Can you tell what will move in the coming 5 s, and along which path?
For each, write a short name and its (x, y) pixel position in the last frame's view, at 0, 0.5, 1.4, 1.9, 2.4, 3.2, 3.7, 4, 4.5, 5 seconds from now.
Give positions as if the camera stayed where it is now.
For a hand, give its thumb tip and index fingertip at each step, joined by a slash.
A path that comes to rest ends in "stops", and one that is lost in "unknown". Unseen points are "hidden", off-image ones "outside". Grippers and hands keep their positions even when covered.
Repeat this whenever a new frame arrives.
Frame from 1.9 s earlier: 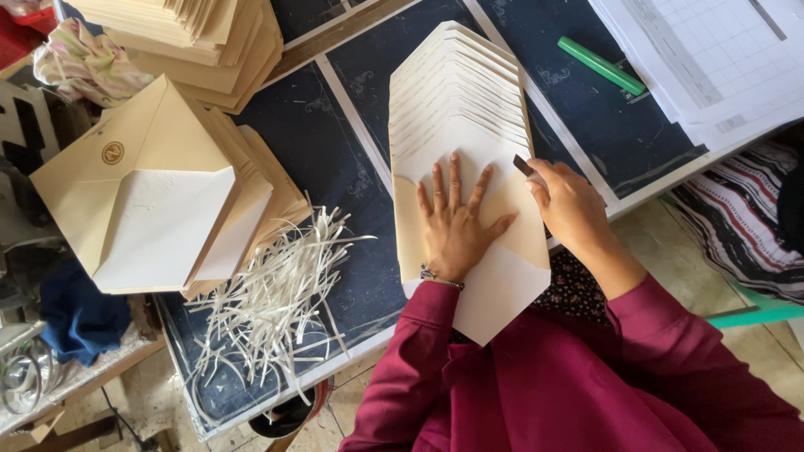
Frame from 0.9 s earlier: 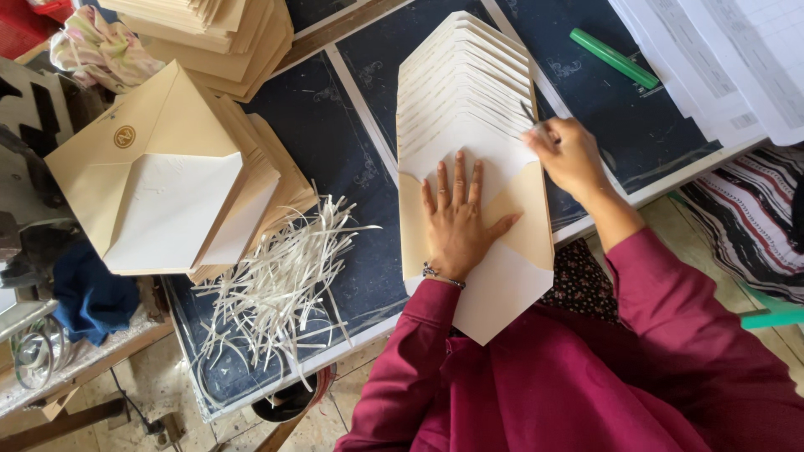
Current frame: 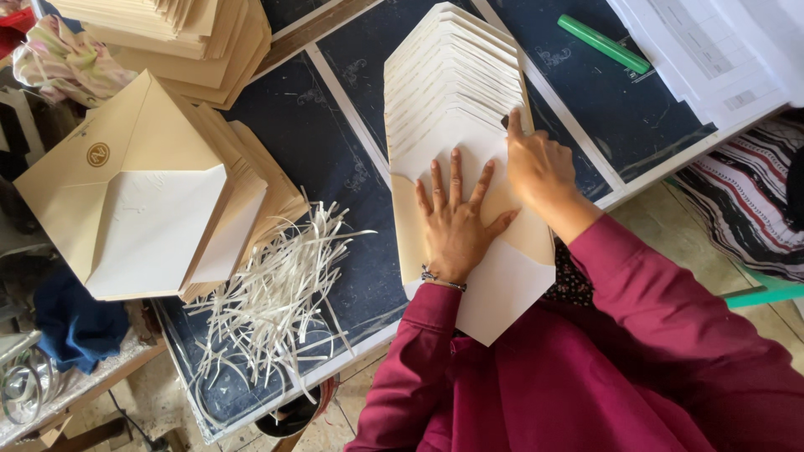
knife with white-wrapped handle: (509, 124) (507, 130) (494, 87) (482, 40) (451, 71) (403, 118) (410, 130) (414, 137) (422, 151) hidden
small bunch of white paper strips: hidden hidden (507, 76) (471, 62) hidden hidden hidden hidden hidden hidden
small bunch of white paper strips: hidden hidden hidden hidden hidden (402, 147) (382, 108) (385, 48) (438, 147) (414, 125)
left hand: (517, 221)/(494, 171) (517, 221)/(493, 170) (516, 222)/(492, 171) (516, 220)/(491, 169) (516, 219)/(489, 169) (514, 225)/(490, 186) (515, 225)/(491, 182) (518, 221)/(491, 170) (513, 222)/(497, 191) (506, 222)/(490, 182)
right hand: (514, 150)/(518, 123) (511, 154)/(518, 125) (502, 114)/(505, 82) (492, 61)/(497, 30) unknown

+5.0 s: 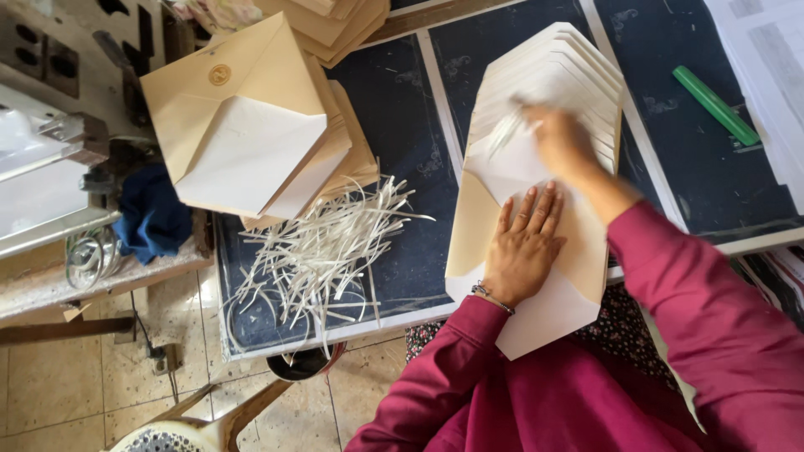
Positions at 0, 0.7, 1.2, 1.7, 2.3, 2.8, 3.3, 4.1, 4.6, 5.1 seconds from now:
fanned stack of cream envelopes: (538, 188) (544, 177) (537, 191) (533, 194) (531, 226) (530, 230) (529, 225) (537, 224) (537, 223) (545, 218)
small bunch of white paper strips: (506, 128) (355, 218) hidden hidden hidden hidden hidden hidden hidden hidden
left hand: (563, 248)/(560, 205) (557, 240)/(532, 190) (565, 246)/(538, 192) (560, 251)/(548, 197) (519, 297)/(513, 234) (521, 297)/(488, 232) (512, 212)/(513, 207) (533, 227)/(520, 236) (542, 221)/(534, 225) (513, 224)/(513, 228)
right hand: (526, 124)/(518, 123) (410, 245)/(404, 226) (664, 128)/(685, 108) (588, 100)/(613, 64) (597, 197)/(601, 180) (557, 198)/(519, 178) (495, 256)/(486, 241) (573, 193)/(514, 180) (568, 187)/(579, 167) (536, 231)/(511, 210)

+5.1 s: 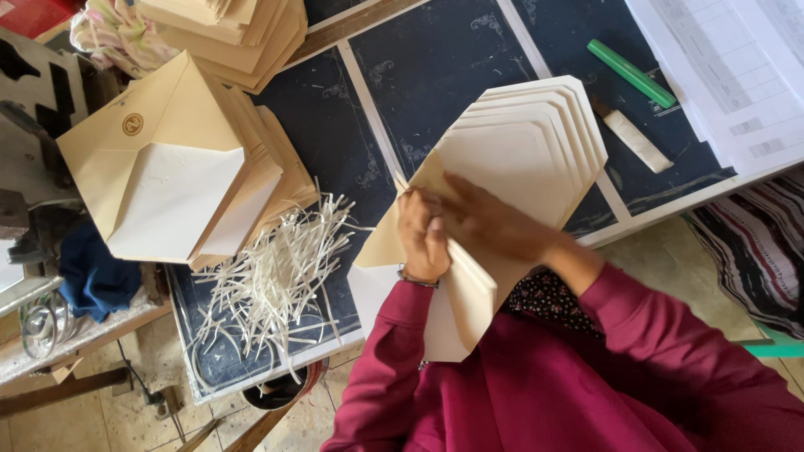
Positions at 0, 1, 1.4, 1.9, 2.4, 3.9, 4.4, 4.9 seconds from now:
fanned stack of cream envelopes: (477, 213) (483, 211) (482, 211) (478, 209) (478, 210) (485, 204) (481, 204) (489, 198)
left hand: (448, 225)/(452, 227) (480, 198)/(481, 202) (498, 202)/(493, 197) (509, 189)/(504, 185) (515, 192)/(505, 191) (514, 179)/(506, 178) (521, 172)/(516, 170) (487, 165)/(495, 171)
right hand: (469, 228)/(445, 211) (475, 179)/(466, 171) (500, 163)/(482, 149) (530, 142)/(542, 121) (523, 148)/(535, 123) (529, 117)/(497, 123) (538, 126)/(551, 101) (491, 195)/(470, 173)

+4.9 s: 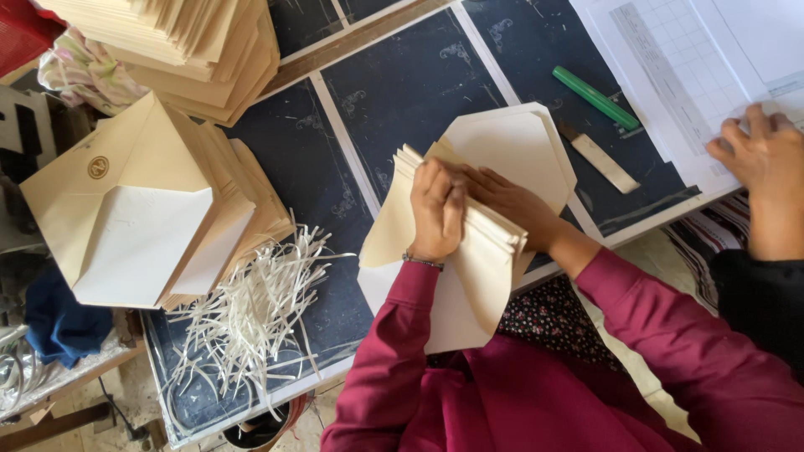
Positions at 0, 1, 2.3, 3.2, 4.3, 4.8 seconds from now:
fanned stack of cream envelopes: (465, 226) (472, 223) (458, 195) (492, 262) (441, 225) (488, 219)
left hand: (459, 195)/(468, 200) (513, 181)/(509, 178) (342, 152)/(350, 142) (429, 298)/(401, 275) (409, 259)/(385, 265) (406, 287)/(384, 279)
right hand: (467, 221)/(445, 201) (521, 132)/(524, 115) (524, 285)/(526, 229) (504, 273)/(520, 253) (460, 268)/(462, 191) (514, 253)/(513, 216)

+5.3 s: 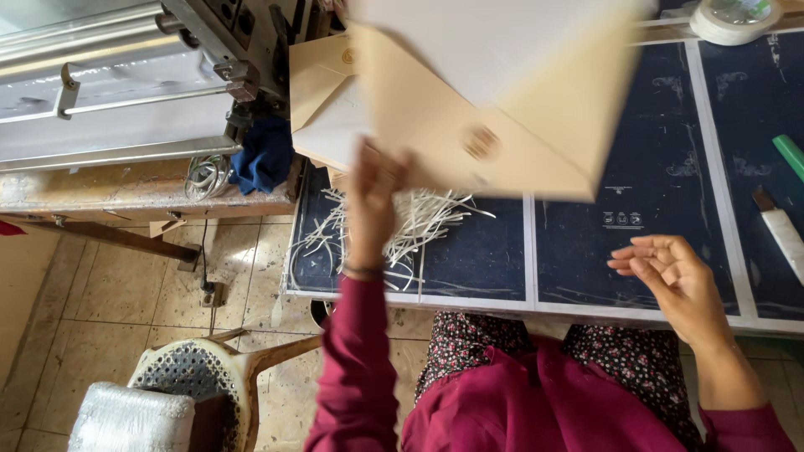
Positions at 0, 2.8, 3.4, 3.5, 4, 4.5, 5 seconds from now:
fanned stack of cream envelopes: (490, 88) (358, 84) stops
stack of unfolded cream envelopes: hidden outside (692, 190) (663, 223) (633, 217) (630, 219) (625, 221)
left hand: (405, 169)/(397, 174) outside (543, 190)/(545, 145) (547, 213)/(570, 157) (553, 232)/(570, 138) (547, 236)/(571, 149) (560, 212)/(549, 182)
right hand: (638, 269)/(634, 252) (652, 268)/(652, 253) (784, 284)/outside (731, 290)/outside (692, 268)/(747, 205) (689, 249)/(742, 212) (693, 253)/(735, 248)

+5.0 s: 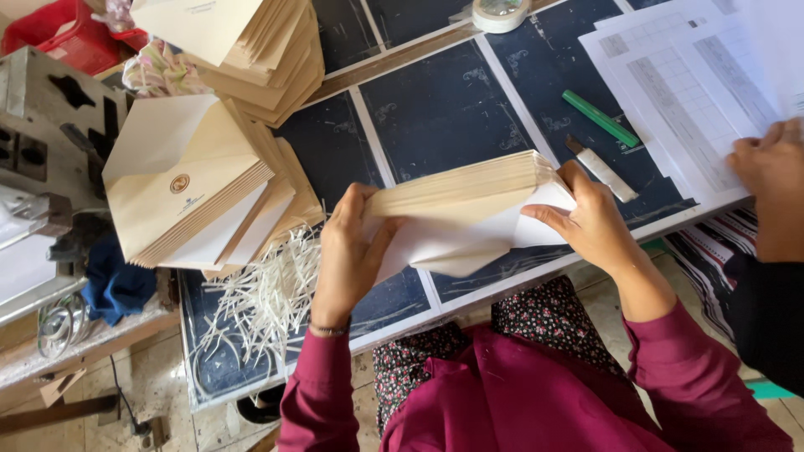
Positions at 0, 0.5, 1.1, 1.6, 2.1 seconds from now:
stack of unfolded cream envelopes: (462, 213) (471, 223) (464, 175) (469, 227) (463, 225)
left hand: (401, 230)/(379, 208) (431, 242)/(423, 197) (412, 205)/(389, 189) (440, 245)/(419, 239) (414, 214)/(406, 207)
right hand: (530, 216)/(556, 200) (518, 223)/(528, 191) (605, 192)/(567, 151) (501, 195)/(509, 207) (500, 190)/(502, 204)

